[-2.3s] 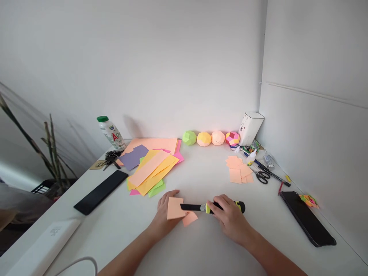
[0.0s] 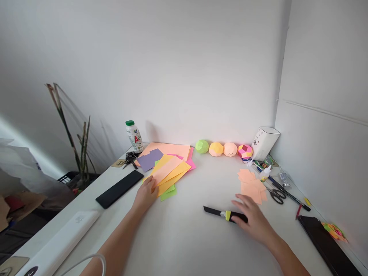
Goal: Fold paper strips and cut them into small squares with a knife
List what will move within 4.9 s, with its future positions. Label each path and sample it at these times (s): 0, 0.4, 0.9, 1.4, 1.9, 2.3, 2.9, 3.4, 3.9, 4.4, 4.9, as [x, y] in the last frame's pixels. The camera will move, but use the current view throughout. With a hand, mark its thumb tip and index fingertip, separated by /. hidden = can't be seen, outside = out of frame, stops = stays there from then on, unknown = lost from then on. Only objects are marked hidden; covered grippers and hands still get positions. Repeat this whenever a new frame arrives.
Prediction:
black and yellow utility knife: [233, 217] [246, 208] [266, 211] stops
peach paper strip: [164, 170] [164, 172] [165, 173] [216, 226] [210, 227] [210, 229] [208, 229] [208, 229] [206, 227] stops
left hand: [156, 186]/[157, 182] [156, 185]/[156, 191] [157, 185]/[159, 188] [208, 251]/[206, 259] [207, 262]/[208, 268] [209, 274]/outside [209, 266]/[211, 263] outside/[213, 247] [212, 273]/[211, 245] stops
right hand: [236, 212]/[233, 203] [242, 207]/[235, 201] [253, 203]/[249, 198] [214, 249]/[208, 253] [222, 233]/[223, 238] [222, 227]/[216, 225] [222, 228]/[214, 222] [221, 228]/[212, 222] [219, 228]/[211, 221] [217, 225]/[211, 226] [217, 225]/[210, 224]

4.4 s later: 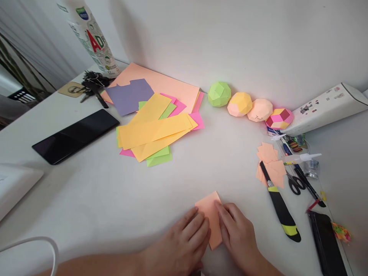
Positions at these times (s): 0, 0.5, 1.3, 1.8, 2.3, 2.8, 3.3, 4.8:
peach paper strip: [211, 218] [211, 218] [211, 218] [211, 218] [212, 219] [213, 221] [213, 222] [220, 223]
left hand: [207, 262]/[210, 231] [206, 261]/[210, 231] [207, 259]/[210, 230] [205, 260]/[208, 226] [203, 251]/[204, 227] [200, 213]/[205, 211] [203, 213]/[213, 205] [219, 251]/[215, 213]
right hand: [223, 213]/[214, 210] [222, 213]/[213, 207] [223, 215]/[213, 202] [224, 215]/[215, 201] [225, 215]/[215, 201] [225, 215]/[214, 202] [226, 216]/[215, 204] [229, 229]/[229, 199]

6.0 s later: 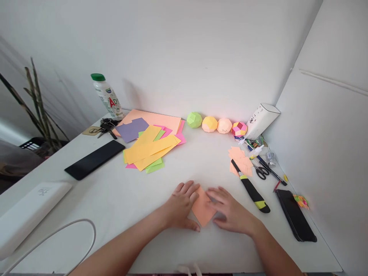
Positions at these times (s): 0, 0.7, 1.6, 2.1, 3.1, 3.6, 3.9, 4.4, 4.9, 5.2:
peach paper strip: [203, 207] [204, 207] [206, 204] [206, 193] [204, 211] [202, 205] [202, 205] [201, 204] [198, 202] [198, 202]
left hand: [201, 231]/[198, 200] [197, 208]/[198, 207] [198, 199]/[201, 205] [205, 194]/[200, 200] [195, 193]/[202, 198] [199, 213]/[199, 210] [196, 208]/[191, 214] [192, 203]/[187, 206] [190, 213]/[192, 217] [196, 220]/[200, 212]
right hand: [217, 217]/[205, 203] [213, 218]/[206, 212] [211, 211]/[208, 199] [218, 199]/[214, 200] [215, 224]/[208, 228] [204, 216]/[206, 224] [206, 210]/[209, 217] [210, 199]/[205, 196] [209, 199]/[203, 194] [209, 200]/[202, 198]

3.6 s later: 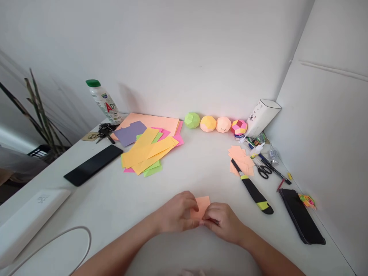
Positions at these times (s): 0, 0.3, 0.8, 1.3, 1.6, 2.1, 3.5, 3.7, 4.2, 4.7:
left hand: [197, 217]/[198, 214] [194, 212]/[189, 218] [190, 206]/[185, 209] [189, 217]/[190, 221] [195, 224]/[199, 216] [199, 220]/[198, 212] [196, 222]/[198, 211] [197, 224]/[198, 211] [191, 215]/[194, 216] [191, 210]/[189, 218]
right hand: [203, 220]/[205, 228] [205, 214]/[208, 220] [209, 202]/[204, 199] [208, 202]/[202, 197] [208, 202]/[200, 200] [208, 202]/[200, 199] [208, 202]/[204, 204] [208, 203]/[204, 206] [208, 206]/[204, 207] [205, 210]/[204, 192]

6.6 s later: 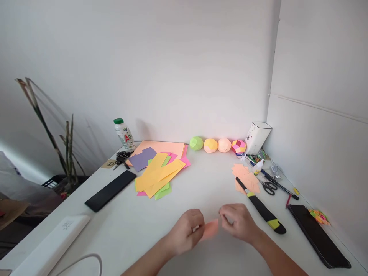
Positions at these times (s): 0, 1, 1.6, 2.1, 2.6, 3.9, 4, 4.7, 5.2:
black and yellow utility knife: [260, 206] [260, 206] [260, 206] [257, 204] [240, 222] [240, 227] stops
peach paper strip: [209, 228] [224, 216] [204, 217] stops
left hand: [202, 226]/[196, 233] [199, 213]/[195, 218] [196, 213]/[192, 219] [196, 227]/[210, 222] [197, 223]/[207, 219] [202, 221]/[205, 225] [202, 221]/[204, 226] [203, 220]/[203, 228] [200, 219]/[202, 226]
right hand: [225, 212]/[224, 219] [225, 209]/[229, 215] [218, 210]/[219, 217] [253, 205]/[253, 197] [252, 228]/[232, 219] [252, 232]/[231, 223] stops

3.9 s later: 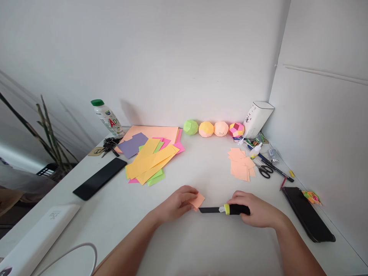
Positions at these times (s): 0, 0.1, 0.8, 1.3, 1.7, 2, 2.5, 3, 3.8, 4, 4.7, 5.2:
black and yellow utility knife: [235, 209] [235, 209] [235, 210] [235, 210] [231, 210] [229, 211] [223, 205] [225, 204] [219, 198] [219, 198] [212, 193] [224, 190]
left hand: [196, 206]/[199, 210] [196, 206]/[197, 211] [196, 206]/[197, 212] [194, 204]/[196, 210] [196, 208]/[201, 198] [206, 231]/[204, 195] [208, 241]/[204, 194] [208, 240]/[204, 195] [208, 240]/[203, 196] [208, 239]/[203, 196] [208, 240]/[203, 196] [204, 215]/[196, 195]
right hand: [246, 215]/[226, 207] [246, 215]/[226, 208] [246, 215]/[225, 207] [246, 217]/[226, 208] [243, 218]/[225, 207] [242, 219]/[225, 211] [231, 213]/[218, 204] [234, 211]/[220, 204] [227, 204]/[215, 197] [226, 203]/[214, 195] [217, 198]/[209, 188] [227, 193]/[220, 183]

